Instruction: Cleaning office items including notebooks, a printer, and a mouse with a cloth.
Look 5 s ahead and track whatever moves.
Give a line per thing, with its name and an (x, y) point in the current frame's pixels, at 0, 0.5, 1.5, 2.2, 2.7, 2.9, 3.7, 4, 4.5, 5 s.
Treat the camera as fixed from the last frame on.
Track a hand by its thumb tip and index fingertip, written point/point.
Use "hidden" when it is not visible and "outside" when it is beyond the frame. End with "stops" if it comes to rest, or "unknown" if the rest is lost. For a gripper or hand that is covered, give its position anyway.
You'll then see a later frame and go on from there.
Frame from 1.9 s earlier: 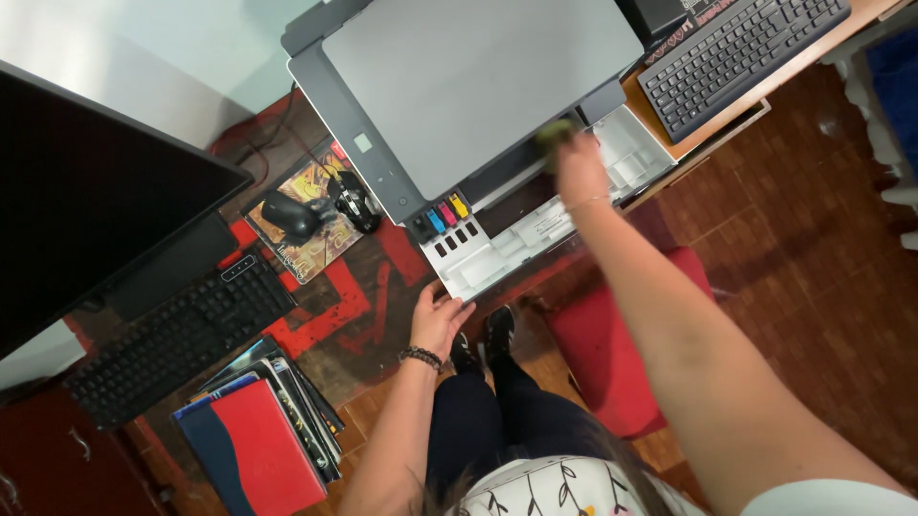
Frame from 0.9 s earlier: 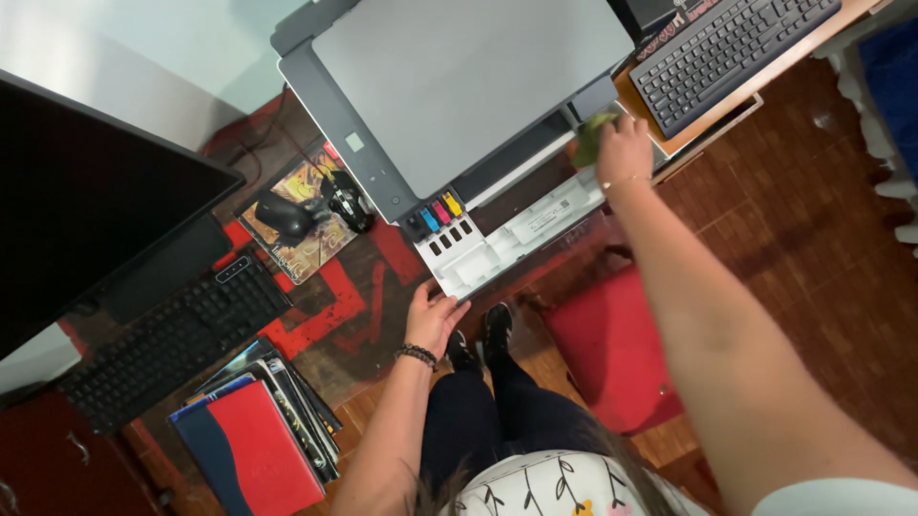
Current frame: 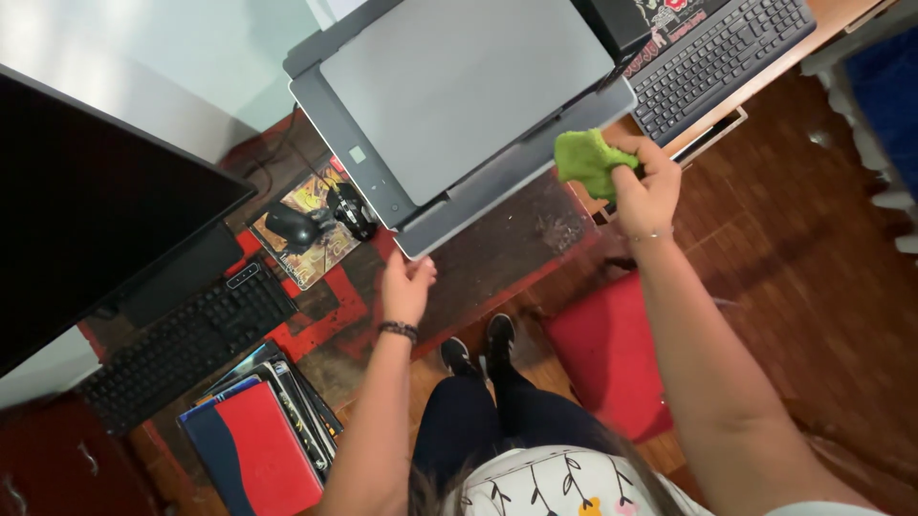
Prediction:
green cloth: (588, 162) (583, 178) (559, 176) (504, 167) (521, 152) (506, 166) (502, 171) (502, 173) (500, 172) (441, 163)
gray and white printer: (459, 100) (455, 94) (460, 84) (459, 79) (454, 77) (455, 78) (455, 86) (457, 90) (454, 83) (442, 93)
left hand: (429, 262)/(418, 244) (418, 241)/(398, 242) (453, 221)/(429, 167) (445, 216)/(428, 166) (443, 217)/(422, 166) (444, 219)/(421, 169) (410, 167)/(406, 140) (404, 157)/(397, 130) (424, 194)/(419, 168) (400, 174)/(382, 152)
right hand: (619, 166)/(608, 147) (610, 181)/(600, 162) (581, 166)/(598, 105) (493, 203)/(488, 176) (508, 196)/(498, 161) (498, 212)/(483, 177) (490, 219)/(476, 185) (487, 221)/(477, 185) (491, 214)/(480, 183) (441, 208)/(424, 188)

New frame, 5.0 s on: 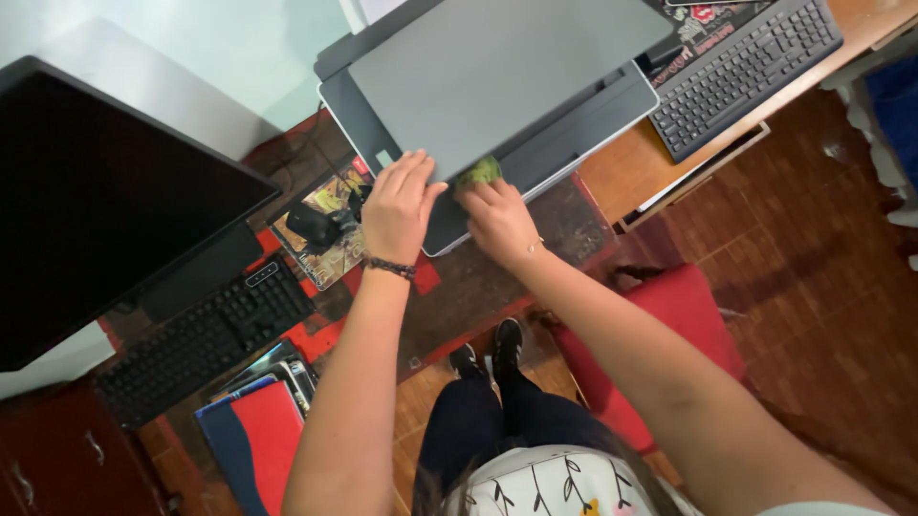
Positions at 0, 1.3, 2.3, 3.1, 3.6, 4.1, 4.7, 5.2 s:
green cloth: (479, 173) (472, 190) (647, 176) (643, 167) (588, 219) (434, 297) (394, 322) (292, 265)
gray and white printer: (485, 103) (485, 107) (502, 98) (506, 104) (500, 110) stops
black and silver wired mouse: (359, 204) (359, 204) (359, 204) (359, 204) (359, 204) (359, 204) (340, 234) (321, 302)
left hand: (441, 182)/(426, 160) (426, 153)/(410, 137) (475, 238)/(401, 196) (466, 243)/(407, 193) (454, 274)/(403, 235) (391, 252)/(355, 234) (353, 239)/(323, 216) (292, 284)/(324, 270)
right hand: (474, 218)/(460, 197) (475, 238)/(456, 207) (665, 118)/(678, 105) (655, 110)/(670, 99) (597, 213)/(611, 193) (455, 319)/(437, 295) (400, 329)/(398, 306) (312, 284)/(288, 255)

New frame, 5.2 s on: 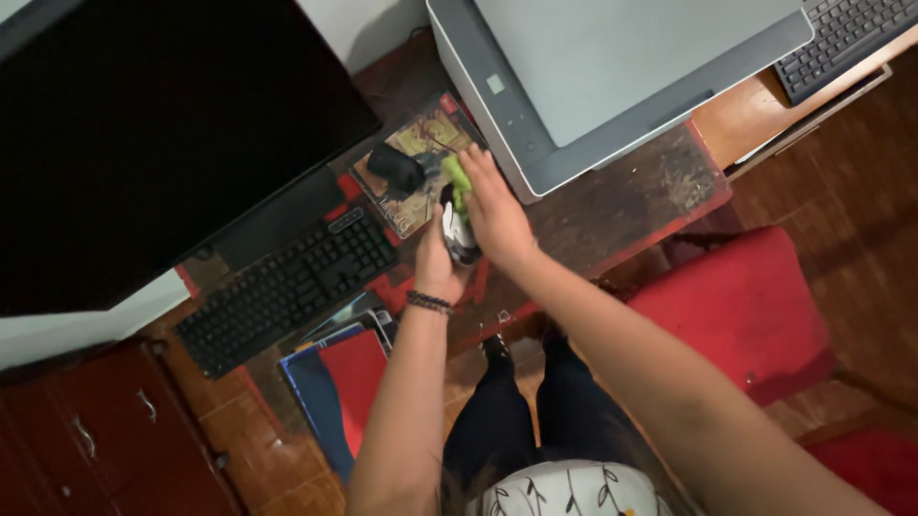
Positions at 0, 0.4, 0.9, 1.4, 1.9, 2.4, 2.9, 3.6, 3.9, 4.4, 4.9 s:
green cloth: (456, 178) (463, 261) (422, 230) (442, 206) (526, 202) (596, 199) (559, 234) (529, 232) (494, 256) (425, 303) (465, 235)
black and silver wired mouse: (458, 229) (439, 219) (443, 249) (435, 240) (490, 176) (560, 105) (553, 107) stops
black wireless mouse: (396, 168) (396, 168) (396, 168) (396, 168) (396, 168) (396, 168) (396, 168) (436, 203) (468, 204) (426, 254) (311, 266)
left hand: (434, 207)/(461, 197) (428, 224)/(430, 201) (460, 249)/(420, 224) (448, 261)/(403, 239) (511, 199)/(467, 170) (594, 124)/(539, 102) (470, 158)/(454, 140) (421, 198)/(422, 180) (437, 227)/(460, 211) (404, 262)/(417, 254) (340, 275)/(298, 253)
right hand: (471, 201)/(456, 165) (475, 269)/(465, 231) (447, 239)/(417, 221) (455, 219)/(432, 203) (513, 170)/(518, 160) (597, 180)/(606, 167) (558, 218)/(565, 208) (540, 246)/(525, 216) (462, 268)/(437, 228) (446, 310)/(423, 285) (473, 244)/(461, 220)

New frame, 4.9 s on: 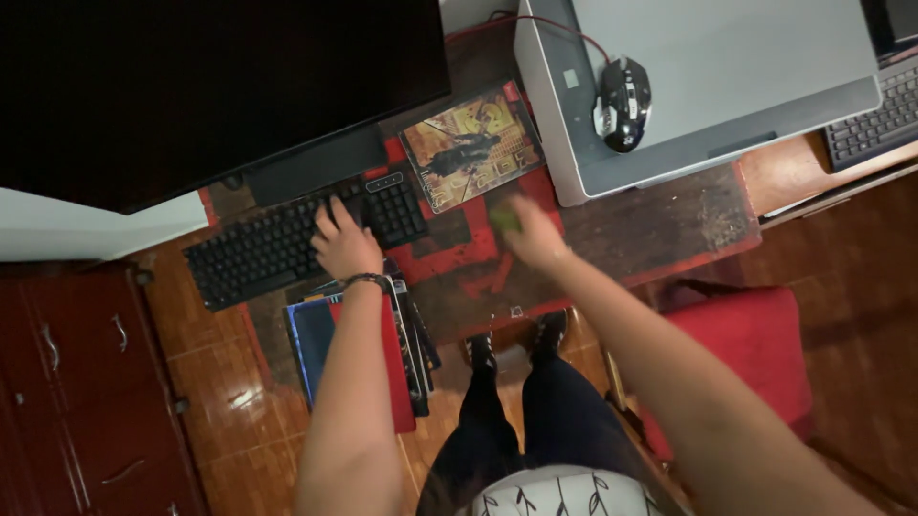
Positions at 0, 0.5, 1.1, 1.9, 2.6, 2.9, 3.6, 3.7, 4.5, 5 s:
green cloth: (503, 219) hidden hidden (576, 263) (630, 93) (716, 106) (807, 50) (760, 145) (646, 167) hidden
black wireless mouse: (339, 215) (350, 216) (363, 218) stops
notebook with yellow illustrated cover: (469, 148) (469, 148) (445, 159) (481, 254) (630, 171) (641, 108) (618, 104) (611, 104) (566, 171) (587, 188)
left hand: (367, 231)/(331, 198) (373, 233)/(335, 200) (384, 206)/(393, 211) (424, 269)/(443, 247) (502, 178)/(582, 138) (497, 133)/(584, 71) (455, 147)/(521, 76) (443, 152)/(526, 82) (441, 200)/(511, 155) (436, 221)/(520, 167)
right hand: (509, 231)/(503, 204) (486, 185)/(478, 164) (479, 199)/(477, 190) (561, 281)/(560, 235) (610, 172)/(588, 108) (678, 178)/(694, 107) (848, 23)/outside (833, 54)/(772, 60) (653, 217)/(624, 154) (626, 174)/(621, 72)

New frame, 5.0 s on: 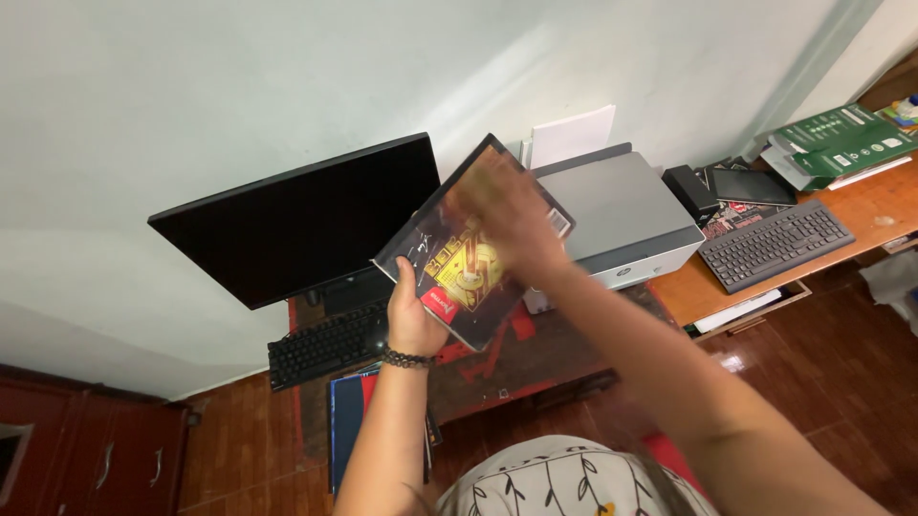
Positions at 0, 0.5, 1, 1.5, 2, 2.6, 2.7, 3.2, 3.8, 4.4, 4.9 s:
green cloth: hidden hidden hidden (520, 248) hidden hidden hidden (444, 420) (493, 298) (457, 257) (442, 261)
notebook with yellow illustrated cover: (473, 244) (488, 237) (481, 214) (481, 205) (490, 217) (417, 283) (395, 316) (375, 429) (364, 428) stops
left hand: (400, 257)/(443, 238) (411, 255)/(450, 235) (404, 246)/(447, 227) (403, 236)/(446, 211) (419, 240)/(458, 215) (356, 292)/(358, 280) (340, 317)/(333, 313) (333, 418)/(307, 405) (438, 375)/(424, 356) (469, 381)/(436, 340) (466, 376)/(435, 337)
right hand: (484, 231)/(463, 188) (476, 255)/(445, 213) (477, 306)/(453, 271) (500, 290)/(471, 260) (482, 233)/(460, 200) (487, 232)/(473, 238) (456, 285)/(455, 287) (433, 416)/(431, 418) (492, 326)/(485, 302) (460, 270)/(444, 260) (420, 253)/(429, 243)

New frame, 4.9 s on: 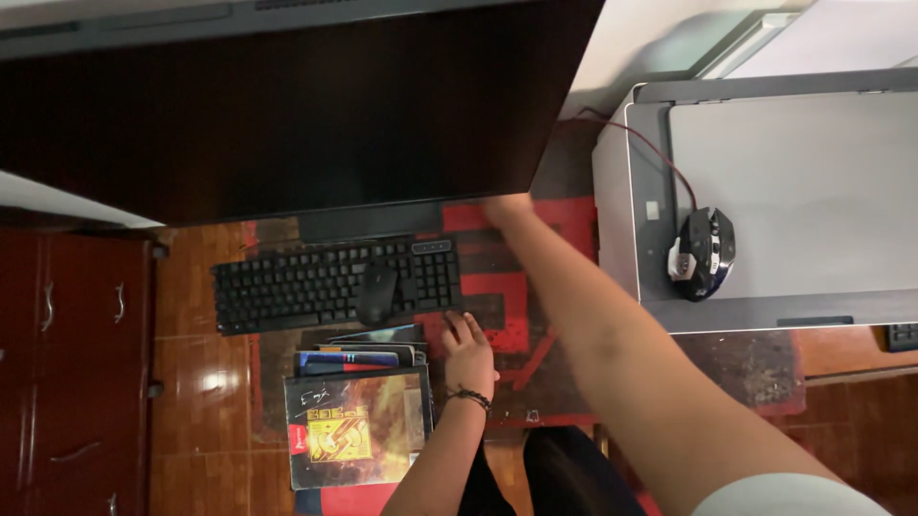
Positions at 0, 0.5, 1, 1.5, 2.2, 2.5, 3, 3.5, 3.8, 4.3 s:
green cloth: (496, 201) (471, 203) (531, 313) (500, 241) (527, 236) (552, 338) (556, 221) (553, 208) (535, 257) (498, 239)
left hand: (494, 375)/(463, 313) (495, 373)/(463, 310) (474, 348)/(464, 310) (471, 353)/(463, 318) (474, 351)/(465, 316) (472, 342)/(463, 316) (490, 376)/(472, 313) (481, 348)/(474, 319) (480, 348)/(474, 318) (496, 381)/(476, 320)
right hand: (467, 181)/(482, 162) (472, 240)/(446, 218) (528, 364)/(508, 320) (487, 276)/(474, 241) (509, 263)/(503, 222) (542, 378)/(534, 334) (539, 245)/(548, 212) (528, 237)/(534, 204) (527, 289)/(518, 253) (499, 263)/(480, 237)

